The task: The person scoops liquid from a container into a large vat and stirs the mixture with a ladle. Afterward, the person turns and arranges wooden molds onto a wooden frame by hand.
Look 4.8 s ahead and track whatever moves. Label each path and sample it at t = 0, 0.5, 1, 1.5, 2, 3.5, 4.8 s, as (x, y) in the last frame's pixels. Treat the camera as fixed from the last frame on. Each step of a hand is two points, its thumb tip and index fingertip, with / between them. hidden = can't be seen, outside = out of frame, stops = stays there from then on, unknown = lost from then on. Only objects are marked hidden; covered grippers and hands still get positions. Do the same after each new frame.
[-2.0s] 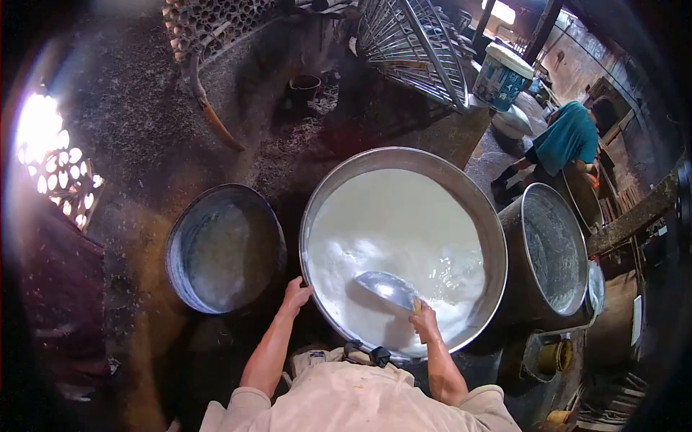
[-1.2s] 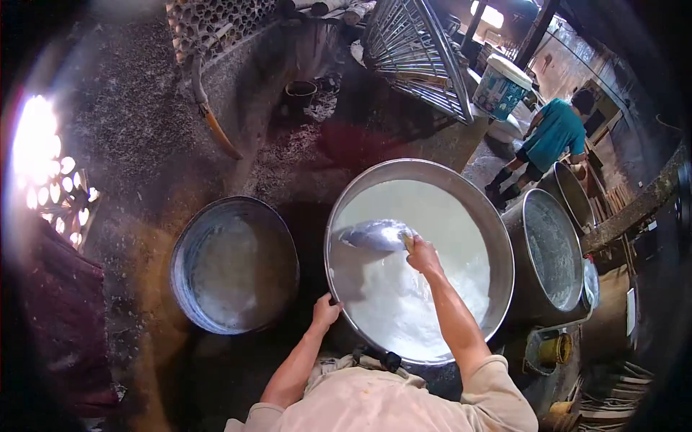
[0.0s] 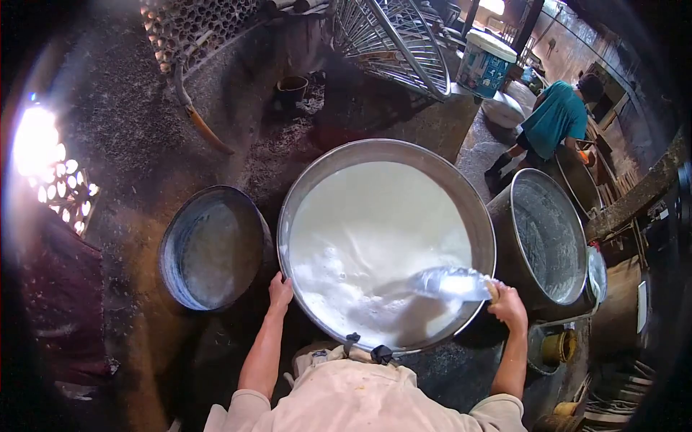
metal ladle with wooden handle: (452, 285) (418, 261) (360, 285) (325, 251) (340, 244) (423, 259) (323, 212)
right hand: (491, 307)/(492, 284) (445, 284)/(448, 271) (385, 313)/(391, 297) (367, 282)/(372, 261) (371, 258)/(373, 245) (450, 284)/(453, 269) (359, 231)/(363, 214)

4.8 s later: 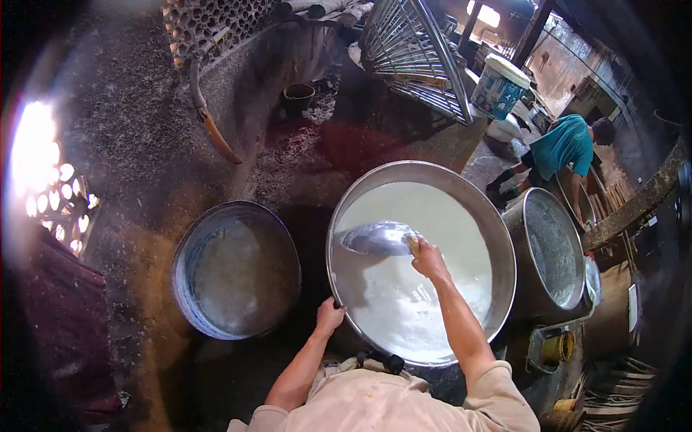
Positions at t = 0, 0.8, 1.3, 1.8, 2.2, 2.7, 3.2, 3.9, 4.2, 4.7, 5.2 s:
metal ladle with wooden handle: (381, 239) (444, 316) (499, 286) (450, 282) (410, 301) (394, 288) (388, 260) (454, 319) (494, 303) (460, 280) (411, 307)
right hand: (419, 258)/(420, 241) (465, 325)/(466, 319) (527, 306)/(527, 286) (473, 304)/(474, 295) (434, 326)/(436, 314) (434, 319)/(435, 300) (420, 271)/(419, 261) (486, 328)/(484, 320) (525, 317)/(523, 300) (484, 300)/(484, 289) (436, 331)/(438, 317)

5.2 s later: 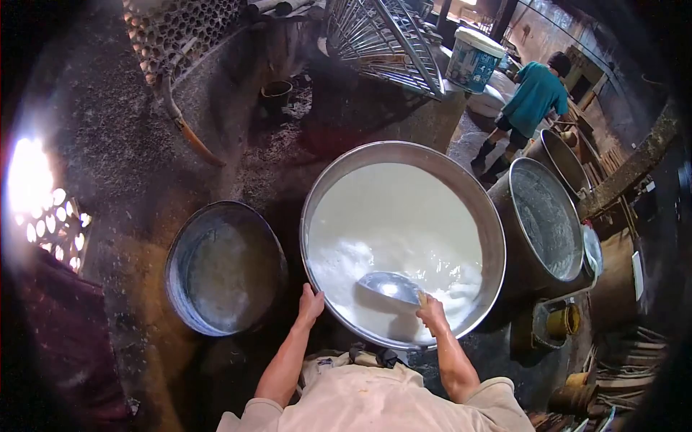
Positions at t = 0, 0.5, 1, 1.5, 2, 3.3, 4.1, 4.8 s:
metal ladle with wooden handle: (393, 288) (375, 293) (254, 221) (232, 220) (238, 280) (378, 250) (392, 262) (228, 219)
left hand: (323, 291)/(312, 287) (301, 296)/(296, 290) (242, 335)/(241, 330) (199, 366)/(202, 366) (223, 408)/(224, 410) (248, 343)/(247, 340) (242, 324)/(238, 321) (201, 385)/(202, 385)
right hand: (420, 311)/(422, 298) (415, 327)/(417, 305) (264, 274)/(272, 274) (256, 232)/(262, 231) (252, 310)/(255, 311) (410, 298)/(414, 298) (370, 299)/(374, 304) (251, 232)/(258, 238)

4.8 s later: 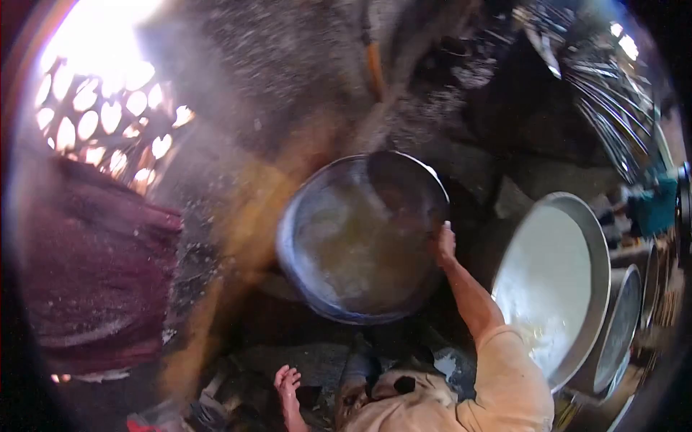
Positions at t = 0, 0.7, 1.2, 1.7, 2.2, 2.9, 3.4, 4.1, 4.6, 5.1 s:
metal ladle with wooden handle: (407, 191) (355, 247) (438, 270) (546, 323) (539, 330) (539, 296) (621, 300) (592, 327) (567, 333) (527, 343)
left hand: (288, 371)/(286, 366) (282, 393)/(282, 392) (316, 369)/(313, 362) (376, 371)/(369, 362) (390, 364)/(382, 354) (349, 348)/(343, 340) (386, 291)/(388, 280) (463, 377)/(461, 368) (480, 359)/(475, 346) (487, 312)/(478, 301)
right hand: (435, 227)/(433, 232) (364, 290)/(365, 292) (465, 331)/(469, 327) (535, 371)/(537, 372) (511, 362)/(512, 363) (501, 350)/(500, 358) (572, 341)/(574, 339) (592, 352)/(598, 347) (570, 356)/(571, 352) (531, 371)/(534, 368)

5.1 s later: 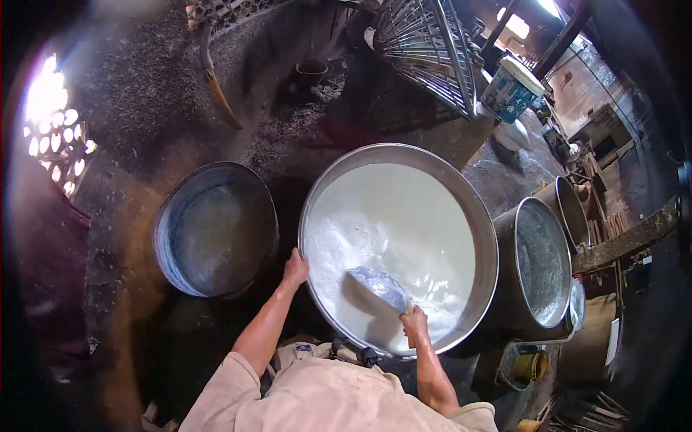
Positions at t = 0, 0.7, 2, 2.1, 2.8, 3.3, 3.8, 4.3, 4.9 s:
metal ladle with wooden handle: (382, 287) (358, 207) (463, 299) (474, 268) (407, 281) (359, 286) (354, 210) (376, 276) (451, 306)
left hand: (307, 256)/(299, 250) (309, 256)/(302, 251) (314, 283)/(301, 268) (312, 282)/(300, 268) (312, 282)/(297, 264) (317, 285)/(296, 267) (319, 284)/(304, 267) (316, 284)/(302, 269) (315, 285)/(307, 282)
right hand: (403, 315)/(408, 313) (389, 232)/(399, 217) (494, 318)/(493, 310) (494, 294)/(499, 287) (427, 306)/(431, 304) (384, 317)/(391, 315) (383, 232)/(391, 218) (402, 292)/(397, 277) (482, 325)/(486, 311)

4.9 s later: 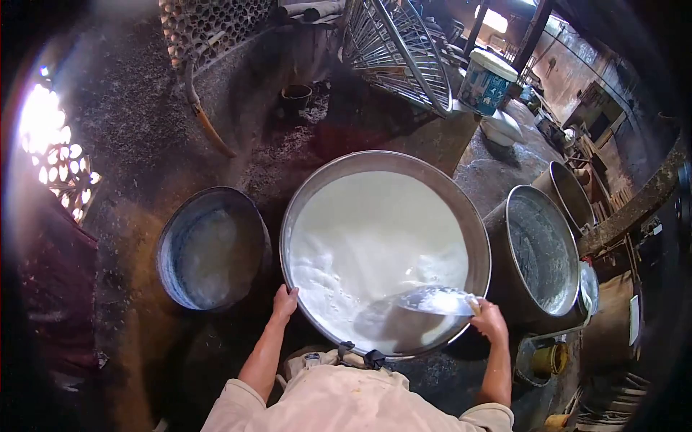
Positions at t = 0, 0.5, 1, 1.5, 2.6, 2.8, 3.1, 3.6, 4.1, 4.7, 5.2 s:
metal ladle with wooden handle: (437, 301) (431, 260) (368, 278) (329, 263) (387, 299) (405, 308) (455, 272) (414, 270) (356, 285) (329, 215) (348, 265)
right hand: (472, 318)/(475, 303) (451, 282)/(456, 278) (392, 304)/(397, 300) (362, 297)/(373, 289) (410, 313)/(416, 305) (436, 323)/(439, 311) (480, 299)/(486, 286) (435, 294)/(440, 288) (377, 314)/(382, 309) (362, 239)/(371, 222) (371, 277)/(377, 270)

